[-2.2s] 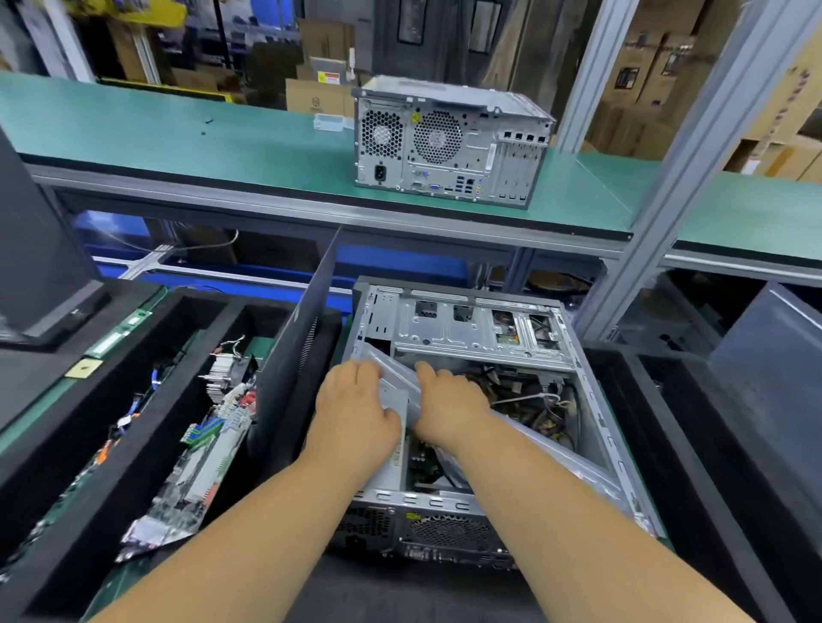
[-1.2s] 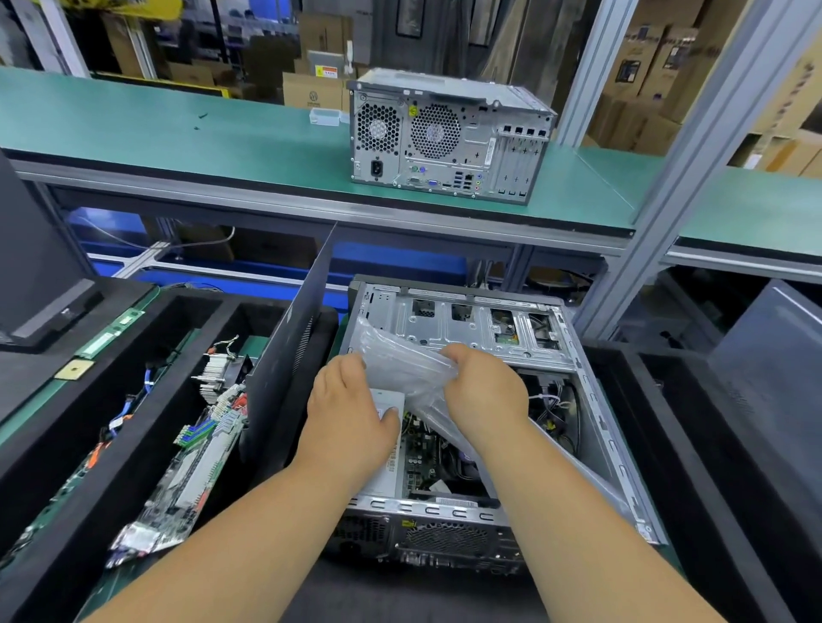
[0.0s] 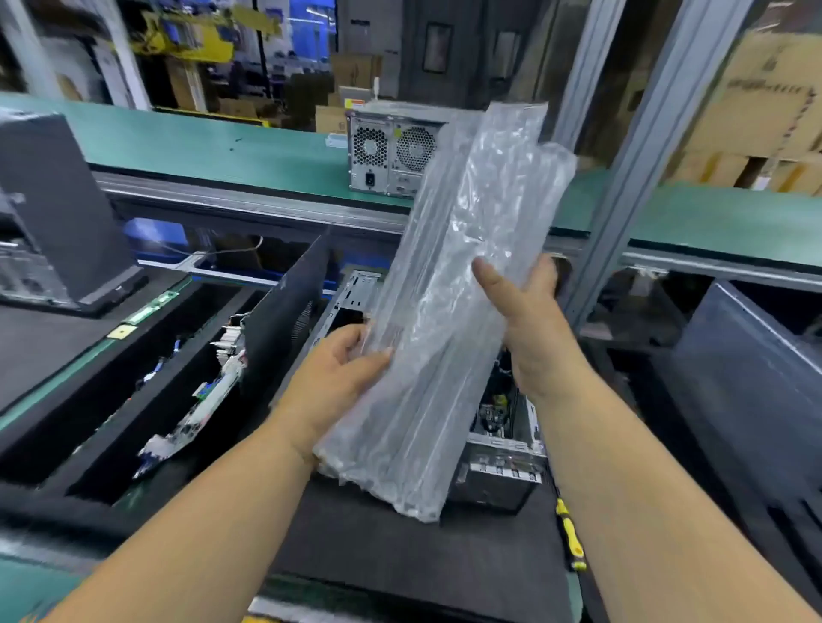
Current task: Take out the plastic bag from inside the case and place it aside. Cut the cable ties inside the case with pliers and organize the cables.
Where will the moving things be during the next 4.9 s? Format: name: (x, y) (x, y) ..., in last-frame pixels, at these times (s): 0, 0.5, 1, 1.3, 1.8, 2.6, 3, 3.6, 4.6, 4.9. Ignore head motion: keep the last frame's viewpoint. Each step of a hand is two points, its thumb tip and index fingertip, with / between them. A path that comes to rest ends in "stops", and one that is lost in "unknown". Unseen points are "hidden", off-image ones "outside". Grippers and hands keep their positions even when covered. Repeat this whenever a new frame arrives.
clear air-column plastic bag: (450, 315) (353, 487) outside outside hidden hidden hidden hidden hidden hidden
left hand: (390, 355)/(397, 338) (345, 529)/(318, 496) outside outside unknown
right hand: (473, 262)/(515, 236) (369, 530)/(380, 407) outside outside unknown

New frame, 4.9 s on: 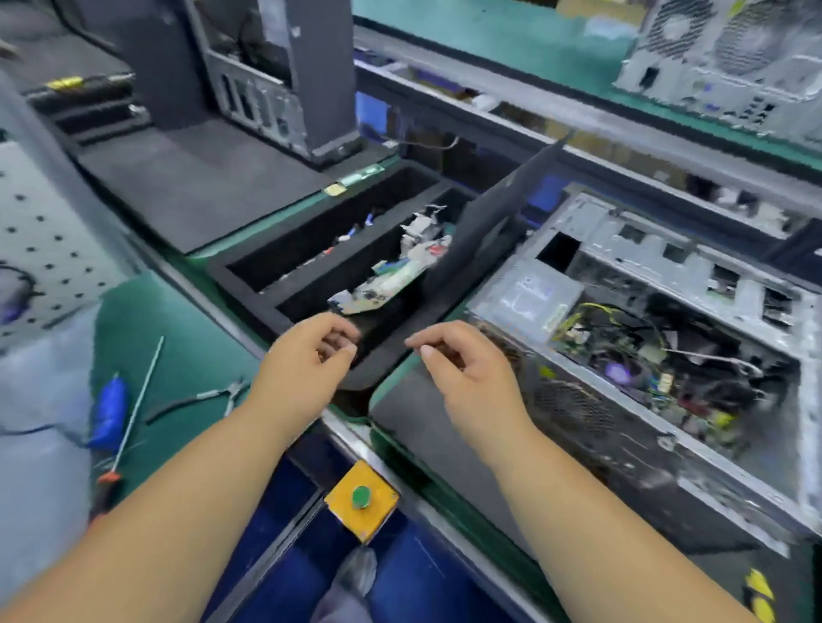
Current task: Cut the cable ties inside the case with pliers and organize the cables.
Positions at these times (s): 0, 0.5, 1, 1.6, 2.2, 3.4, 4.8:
grey-handled cutting pliers: (218, 398) (226, 398) (228, 392) (279, 266) (600, 258) (816, 391) (773, 402)
white cable tie: (717, 358) (717, 358) (717, 358) (717, 358) (717, 358) (748, 371) (749, 379)
left hand: (348, 347)/(359, 340) (229, 412)/(218, 399) (216, 413)/(217, 415) (264, 292)/(273, 288) (593, 286)/(607, 280) (739, 343)/(731, 346) (737, 367)/(741, 364)
right hand: (425, 350)/(406, 347) (309, 364)/(289, 364) (325, 361)/(304, 361) (352, 333)/(353, 299) (531, 341)/(664, 222) (805, 397)/(776, 394) (791, 385)/(744, 416)

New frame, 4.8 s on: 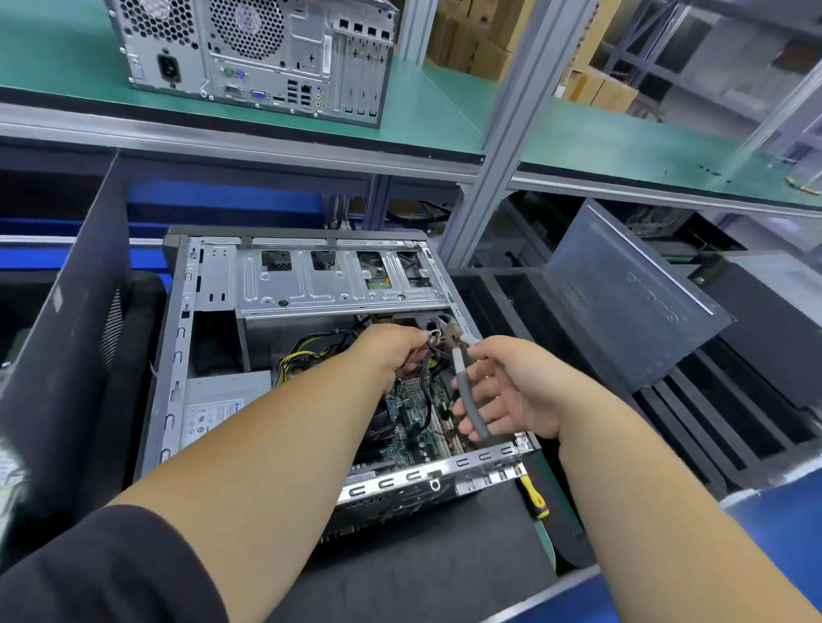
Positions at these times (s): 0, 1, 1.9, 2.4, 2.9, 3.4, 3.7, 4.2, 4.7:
grey-handled cutting pliers: (461, 370) (460, 372) (450, 368) (448, 369) (446, 371) (471, 336) (554, 306) (696, 326) (676, 329)
white cable tie: (433, 338) (432, 338) (429, 334) (429, 335) (422, 343) (423, 335) (482, 328) (630, 370) (664, 389)
left hand: (422, 337)/(424, 336) (425, 333)/(424, 337) (427, 338)/(428, 338) (426, 340)/(426, 338) (413, 342)/(422, 349) (406, 309)/(414, 317) (461, 312)/(472, 314) (602, 370)/(610, 366) (645, 330)/(636, 334)
right hand: (464, 357)/(454, 393) (462, 361)/(461, 397) (446, 357)/(443, 387) (449, 371)/(436, 393) (449, 370)/(435, 392) (476, 353)/(450, 348) (558, 324)/(521, 309) (701, 338)/(665, 330) (681, 345)/(651, 336)

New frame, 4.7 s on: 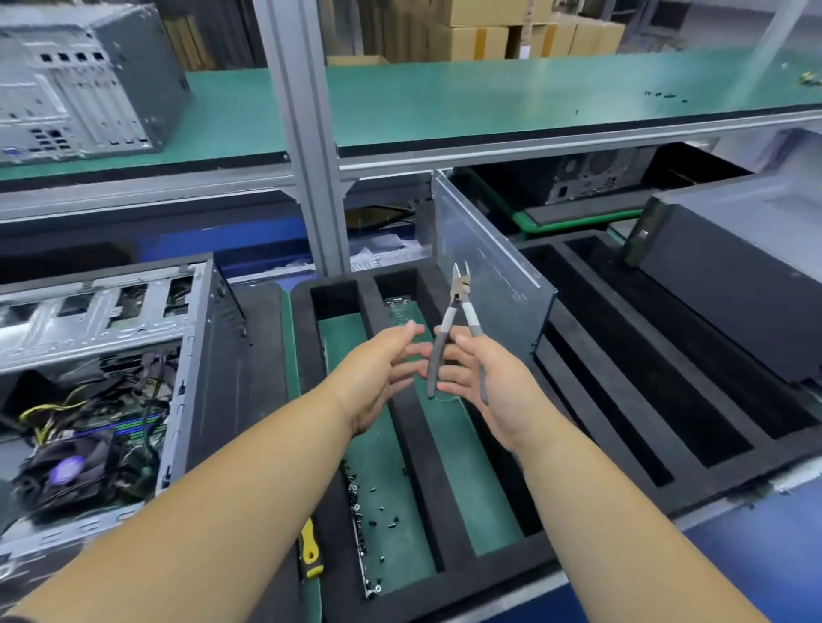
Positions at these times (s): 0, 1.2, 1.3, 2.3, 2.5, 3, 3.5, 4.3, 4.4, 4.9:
grey-handled cutting pliers: (457, 317) outside outside outside outside hidden hidden hidden hidden hidden
left hand: (416, 326)/(430, 330) outside outside outside outside outside outside outside (12, 423)/(22, 413) (164, 362)/(158, 375)
right hand: (458, 339)/(433, 331) outside outside outside outside outside outside (61, 426)/(43, 443) (76, 423)/(66, 439) (83, 416)/(66, 427)

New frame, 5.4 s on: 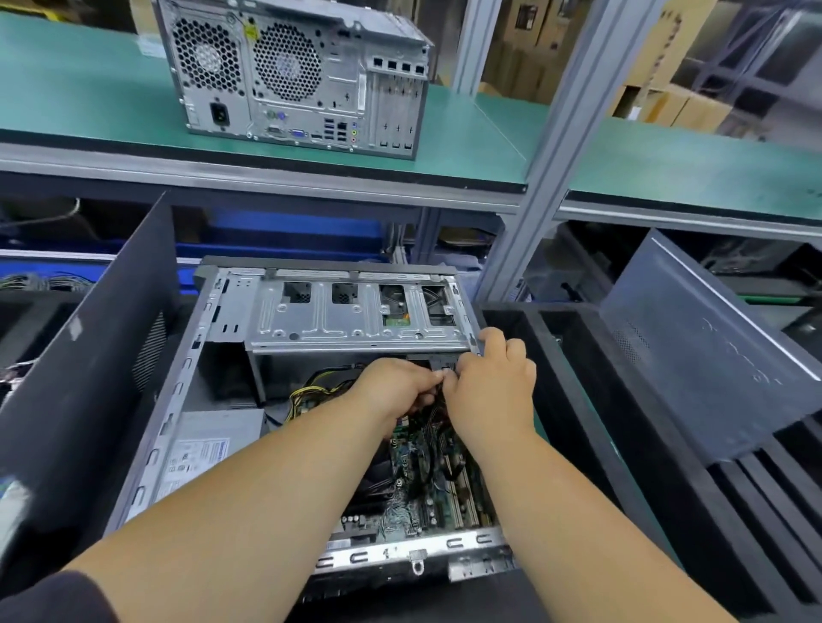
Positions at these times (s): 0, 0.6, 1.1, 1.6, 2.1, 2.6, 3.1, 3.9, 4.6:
black cable: (434, 401) (435, 397) (437, 396) (436, 399) (435, 398) (442, 425) (431, 444) (443, 383) (444, 386)
left hand: (444, 373)/(441, 385) (442, 371)/(438, 389) (440, 369)/(437, 377) (443, 370)/(438, 377) (444, 371)/(441, 376) (443, 408)/(453, 406) (424, 437)/(416, 438) (433, 360)/(440, 375) (435, 377)/(436, 374)

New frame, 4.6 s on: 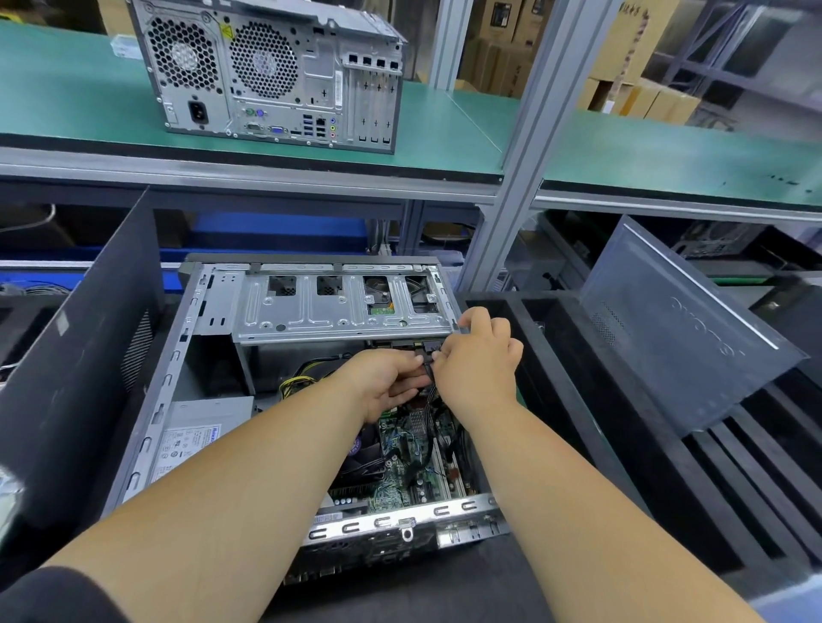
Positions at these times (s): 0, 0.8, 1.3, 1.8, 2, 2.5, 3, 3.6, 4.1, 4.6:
black cable: (429, 369) (429, 370) (428, 370) (421, 392) (418, 383) (396, 384) (372, 395) (385, 346) (380, 353) (340, 361)
left hand: (420, 361)/(421, 358) (422, 364)/(422, 357) (423, 365)/(425, 356) (415, 404)/(426, 384) (406, 399)/(412, 401) (366, 392)/(386, 407) (366, 394)/(377, 405) (339, 378)/(325, 417) (282, 327)/(280, 352) (296, 342)/(295, 360)
right hand: (438, 346)/(444, 348) (440, 348)/(442, 354) (437, 350)/(443, 359) (432, 365)/(433, 361) (430, 357)/(435, 348) (411, 387)/(388, 366) (387, 405)/(352, 359) (416, 350)/(426, 382) (397, 389)/(395, 408) (385, 407)/(367, 391)

